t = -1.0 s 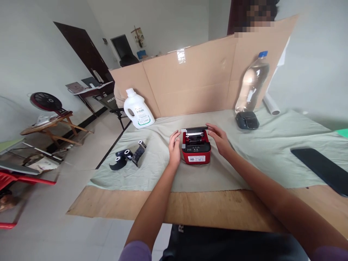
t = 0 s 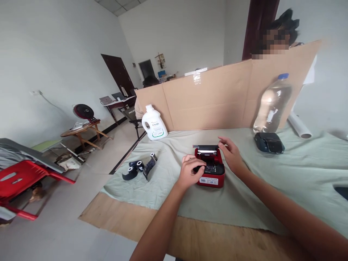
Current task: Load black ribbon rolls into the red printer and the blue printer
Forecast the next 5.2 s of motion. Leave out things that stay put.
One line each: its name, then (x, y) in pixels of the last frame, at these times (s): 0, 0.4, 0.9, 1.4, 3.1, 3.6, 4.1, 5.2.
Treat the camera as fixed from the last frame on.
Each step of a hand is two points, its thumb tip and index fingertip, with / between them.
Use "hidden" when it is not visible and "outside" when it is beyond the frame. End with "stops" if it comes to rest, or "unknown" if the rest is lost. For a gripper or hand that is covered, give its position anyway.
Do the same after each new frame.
red printer with black lid: (209, 168) (209, 167) (208, 166) (209, 165) (156, 139) stops
small dark blue printer: (269, 143) (269, 143) (269, 143) (269, 143) (269, 143) (269, 143) (267, 145) (210, 156)
left hand: (203, 166)/(207, 167) (201, 167)/(205, 165) (195, 150)/(197, 144) (198, 160)/(195, 148) (155, 135)/(155, 132) (158, 136)/(158, 136) (215, 190)/(217, 176) (215, 196)/(217, 181)
right hand: (220, 144)/(218, 138) (220, 157)/(218, 147) (221, 152)/(217, 145) (219, 161)/(217, 146) unknown

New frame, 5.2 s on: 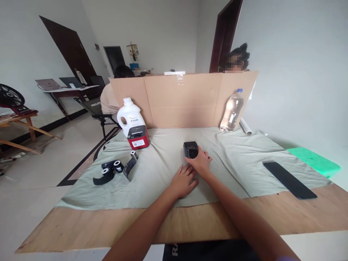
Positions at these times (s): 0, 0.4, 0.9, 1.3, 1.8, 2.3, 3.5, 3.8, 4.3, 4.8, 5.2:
black ribbon roll: hidden hidden hidden hidden hidden hidden (193, 148) (193, 149) (176, 142) (145, 159) (146, 160)
left hand: (198, 182)/(198, 170) (196, 182)/(198, 172) (184, 154)/(186, 150) (182, 158)/(186, 152) (180, 160)/(185, 152) (178, 159)/(186, 153) (189, 149)/(189, 147) (189, 153)/(188, 150) (170, 142)/(168, 140) (147, 160)/(141, 162) (136, 154)/(132, 150)
right hand: (187, 158)/(196, 147) (196, 154)/(198, 145) (191, 162)/(197, 146) stops

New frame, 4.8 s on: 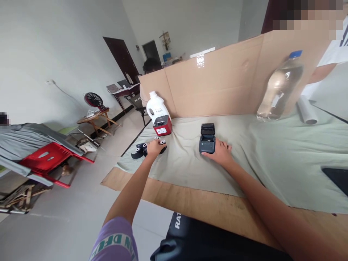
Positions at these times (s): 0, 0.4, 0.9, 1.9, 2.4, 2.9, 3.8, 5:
black ribbon roll: (156, 140) (155, 139) (181, 138) (195, 142) (206, 139) (206, 141) (204, 141) hidden
left hand: (166, 145)/(162, 146) (158, 139)/(156, 137) (183, 139)/(182, 134) (197, 142)/(193, 133) (205, 147)/(204, 139) (209, 149)/(207, 145) (209, 150)/(209, 149) (202, 156)/(202, 141)
right hand: (203, 153)/(213, 141) (203, 152)/(213, 140) (196, 143)/(197, 133) (198, 144)/(196, 142) (210, 135)/(207, 134) (209, 133)/(207, 132) (210, 129)/(207, 125) (209, 137)/(209, 137)

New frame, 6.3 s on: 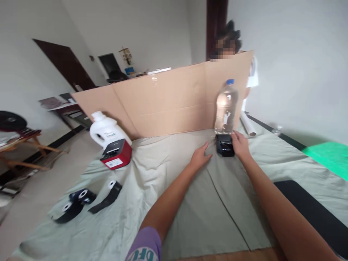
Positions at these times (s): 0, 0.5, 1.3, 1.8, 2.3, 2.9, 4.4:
red printer with black lid: (116, 154) (116, 154) (149, 160) (169, 178) (169, 178) (166, 181) (164, 177)
black ribbon roll: hidden hidden hidden hidden hidden (163, 178) (72, 189)
right hand: (232, 132)/(229, 131) (138, 156)/(140, 145) (149, 178)/(160, 150) (171, 196)/(182, 168) (174, 192)/(180, 168) (178, 184)/(184, 163) (74, 192)/(75, 184)

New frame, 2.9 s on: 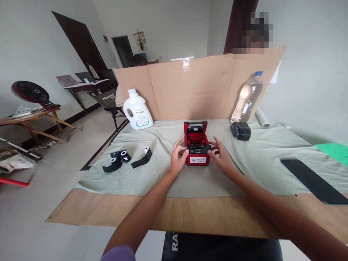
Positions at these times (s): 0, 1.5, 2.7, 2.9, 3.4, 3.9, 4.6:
black ribbon roll: (147, 152) (147, 152) (144, 150) (150, 142) (199, 139) (198, 142) hidden
black ribbon roll: (196, 145) (124, 144) (127, 160) stops
right hand: (208, 150)/(212, 137) (125, 146)/(125, 142) (146, 153)/(143, 151) (151, 145)/(151, 144) (200, 140)/(194, 136) (196, 137)/(198, 142) unknown

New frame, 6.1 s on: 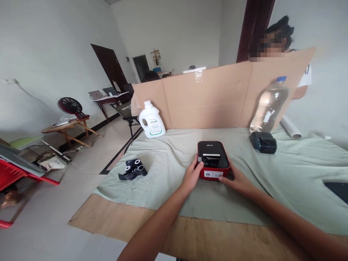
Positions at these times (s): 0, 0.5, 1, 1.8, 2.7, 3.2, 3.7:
red printer with black lid: (213, 161) (159, 137) (154, 139) (157, 140) stops
small dark blue printer: (263, 142) (263, 142) (263, 142) (262, 142) (202, 153) (201, 153) (209, 154)
left hand: (202, 163)/(202, 154) (152, 138)/(155, 136) (146, 140)/(148, 137) (220, 190)/(220, 176) (204, 258)/outside unknown

